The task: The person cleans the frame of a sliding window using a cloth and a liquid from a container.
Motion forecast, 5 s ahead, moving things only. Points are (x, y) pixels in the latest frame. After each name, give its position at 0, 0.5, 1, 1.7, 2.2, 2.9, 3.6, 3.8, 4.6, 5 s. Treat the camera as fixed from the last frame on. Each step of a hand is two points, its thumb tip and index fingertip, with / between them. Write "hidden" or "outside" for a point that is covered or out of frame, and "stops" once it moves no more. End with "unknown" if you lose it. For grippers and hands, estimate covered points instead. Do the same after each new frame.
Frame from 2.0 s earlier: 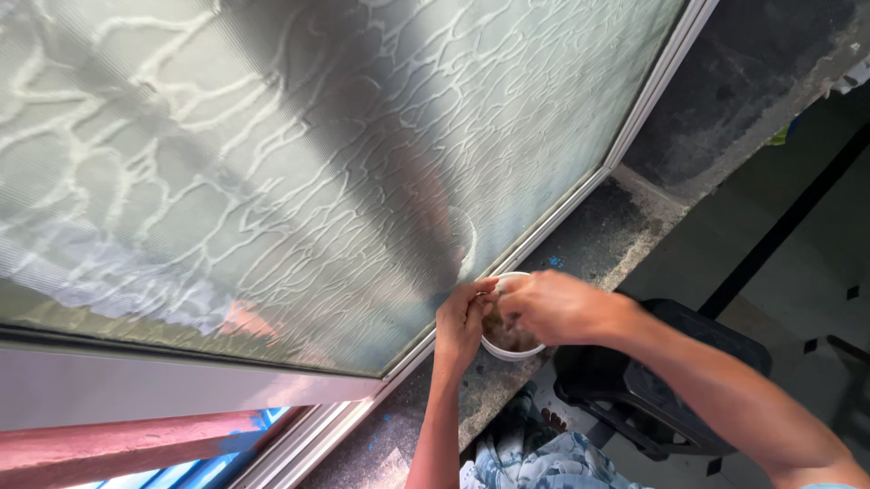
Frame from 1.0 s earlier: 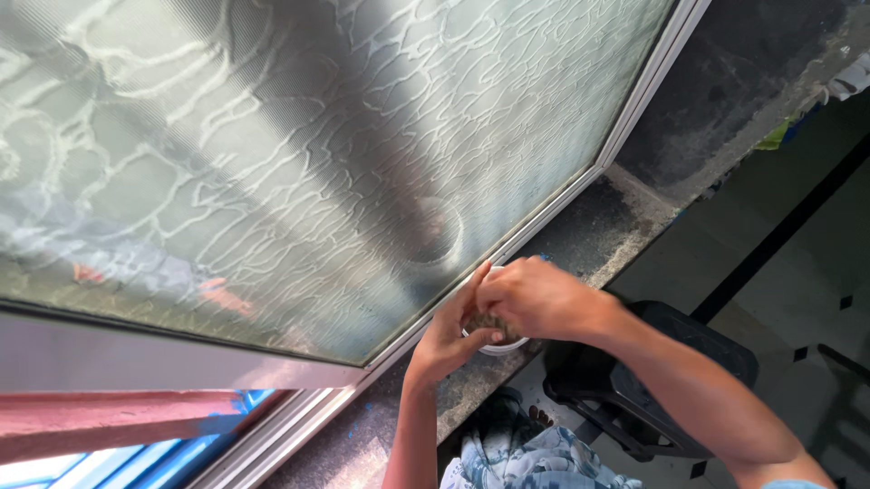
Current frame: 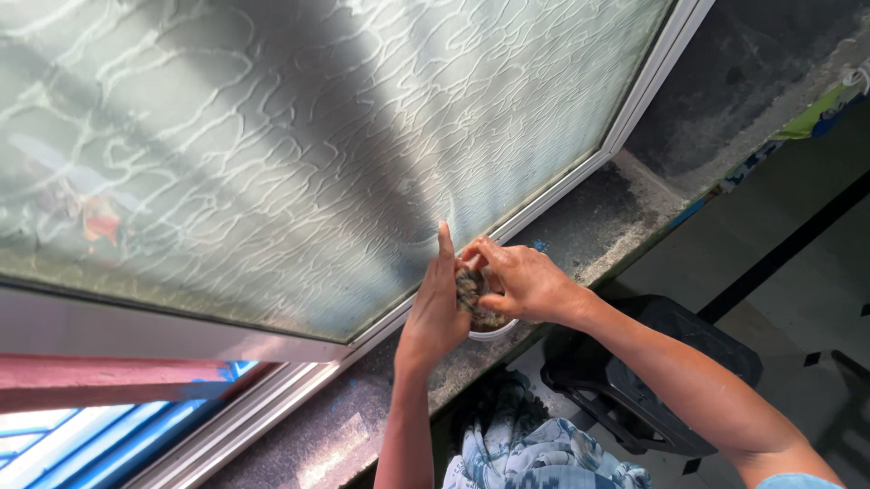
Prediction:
brown plaid cloth: (473, 293) (472, 311) (488, 286) (484, 287) (476, 289) (468, 288) (486, 299) (482, 298) (481, 314) (482, 317)
left hand: (468, 305)/(440, 228) (448, 297)/(458, 254) (496, 325)/(496, 281) (469, 301)/(477, 253) (474, 306)/(482, 267) (460, 287)/(452, 267) (454, 325)/(465, 271) (459, 309)/(458, 287) stops
right hand: (483, 302)/(467, 253) (474, 315)/(468, 309) (518, 271)/(478, 249) (506, 288)/(490, 262) (486, 305)/(475, 246) (484, 317)/(452, 274) (488, 329)/(457, 297) (482, 324)/(460, 289) (476, 311)/(474, 282) (478, 312)/(476, 283)

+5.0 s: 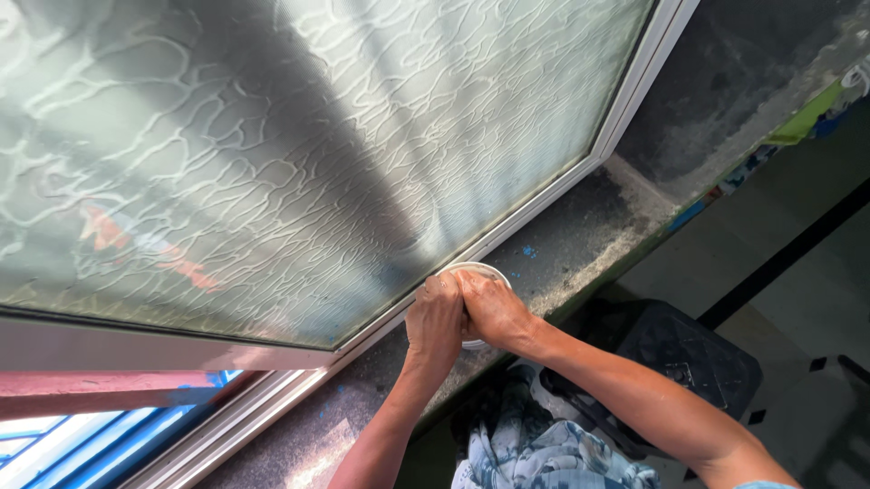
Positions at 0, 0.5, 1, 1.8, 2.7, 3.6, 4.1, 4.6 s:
brown plaid cloth: (465, 318) (472, 289) (430, 327) (459, 287) (456, 278) (465, 271) (445, 329) (458, 283)
left hand: (449, 308)/(443, 292) (452, 309)/(458, 259) (392, 255)/(500, 219) (471, 256)/(492, 225) (469, 253)/(482, 217) (418, 234)/(476, 193) (436, 282)/(469, 250) (465, 247)/(484, 219)
right hand: (461, 313)/(459, 284) (467, 318)/(450, 277) (459, 351)/(413, 350) (442, 317)/(445, 302) (447, 296)/(459, 272) (473, 305)/(446, 300) (478, 330)/(452, 334) (445, 308)/(444, 288)

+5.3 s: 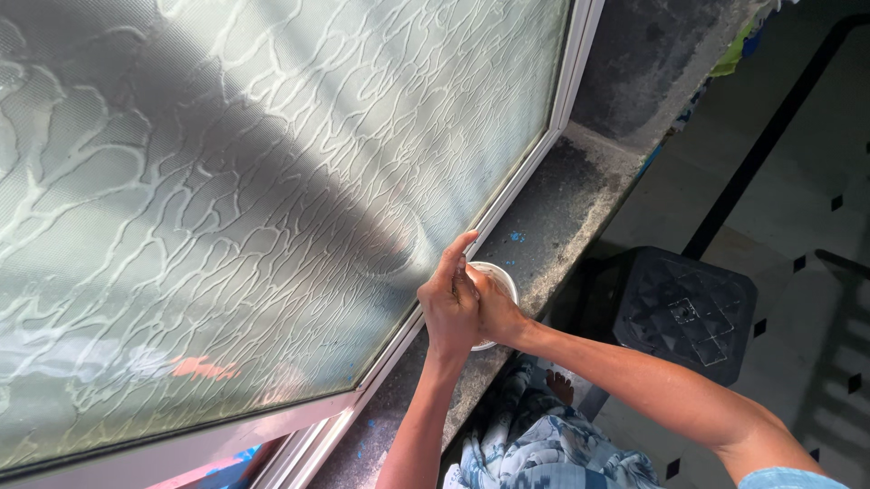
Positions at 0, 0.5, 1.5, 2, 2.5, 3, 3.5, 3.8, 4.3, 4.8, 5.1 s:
brown plaid cloth: (465, 298) (469, 296) (487, 342) (483, 343) hidden hidden hidden hidden hidden (470, 291) (549, 358)
left hand: (461, 269)/(469, 232) (458, 254)/(464, 235) (421, 323)/(451, 299) (453, 264)/(479, 229) (449, 249)/(450, 214) (448, 253)/(440, 215) (446, 251)/(443, 216) (445, 251)/(444, 217) (442, 251)/(443, 218) (484, 296)/(430, 258) (531, 368)/(518, 334)
right hand: (451, 310)/(450, 277) (448, 308)/(456, 261) (476, 296)/(443, 302) (457, 353)/(455, 354) (444, 304)/(445, 264) (444, 292)/(454, 268) (442, 286)/(454, 269) (442, 285)/(453, 271) (441, 293)/(456, 274) (463, 303)/(471, 263) (563, 380)/(566, 327)

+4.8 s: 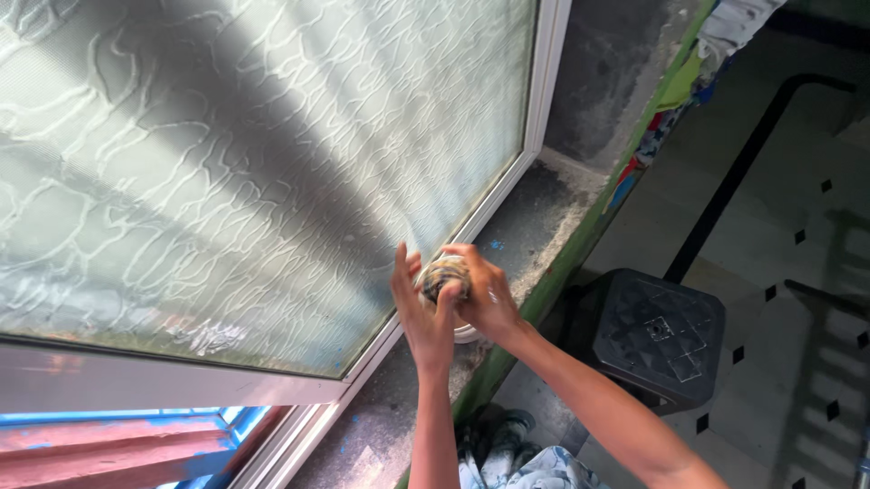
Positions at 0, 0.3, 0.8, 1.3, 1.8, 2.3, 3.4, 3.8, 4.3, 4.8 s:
brown plaid cloth: (444, 281) (518, 343) (581, 396) (640, 441) (613, 444) outside outside outside outside outside
left hand: (456, 283)/(409, 250) (498, 349)/(488, 321) (584, 412)/(579, 356) (562, 434)/(555, 403) (549, 447)/(525, 398) outside/(405, 470) outside outside outside outside
right hand: (440, 294)/(446, 257) (528, 360)/(530, 312) (600, 420)/(599, 374) (717, 420)/(687, 397) (666, 402)/(649, 393) (559, 452)/(551, 432) (255, 471)/(264, 418) (282, 456)/(290, 421) (261, 484)/(263, 458) outside/(241, 462)

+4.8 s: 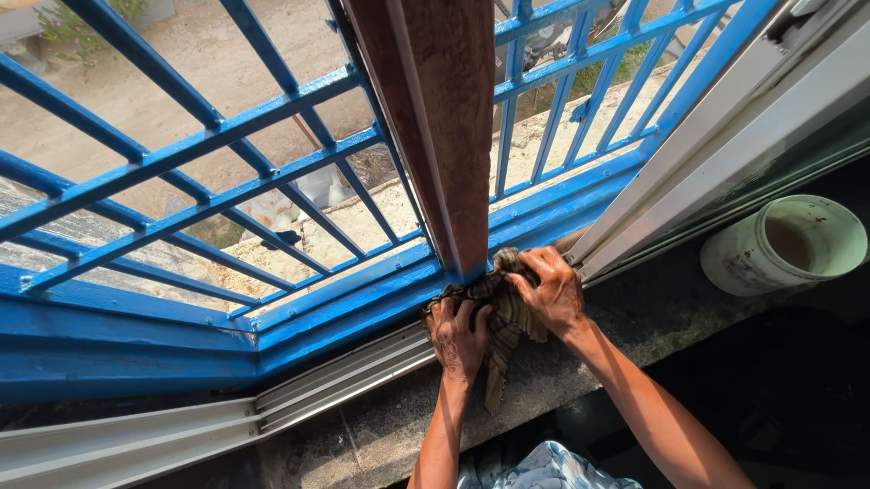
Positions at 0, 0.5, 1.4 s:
brown plaid cloth: (500, 310) (495, 303) (531, 292)
left hand: (485, 307)/(472, 305) (498, 298)/(489, 298) (597, 333)/(604, 323)
right hand: (507, 281)/(516, 262) (511, 250)/(517, 243) (636, 316)/(624, 328)

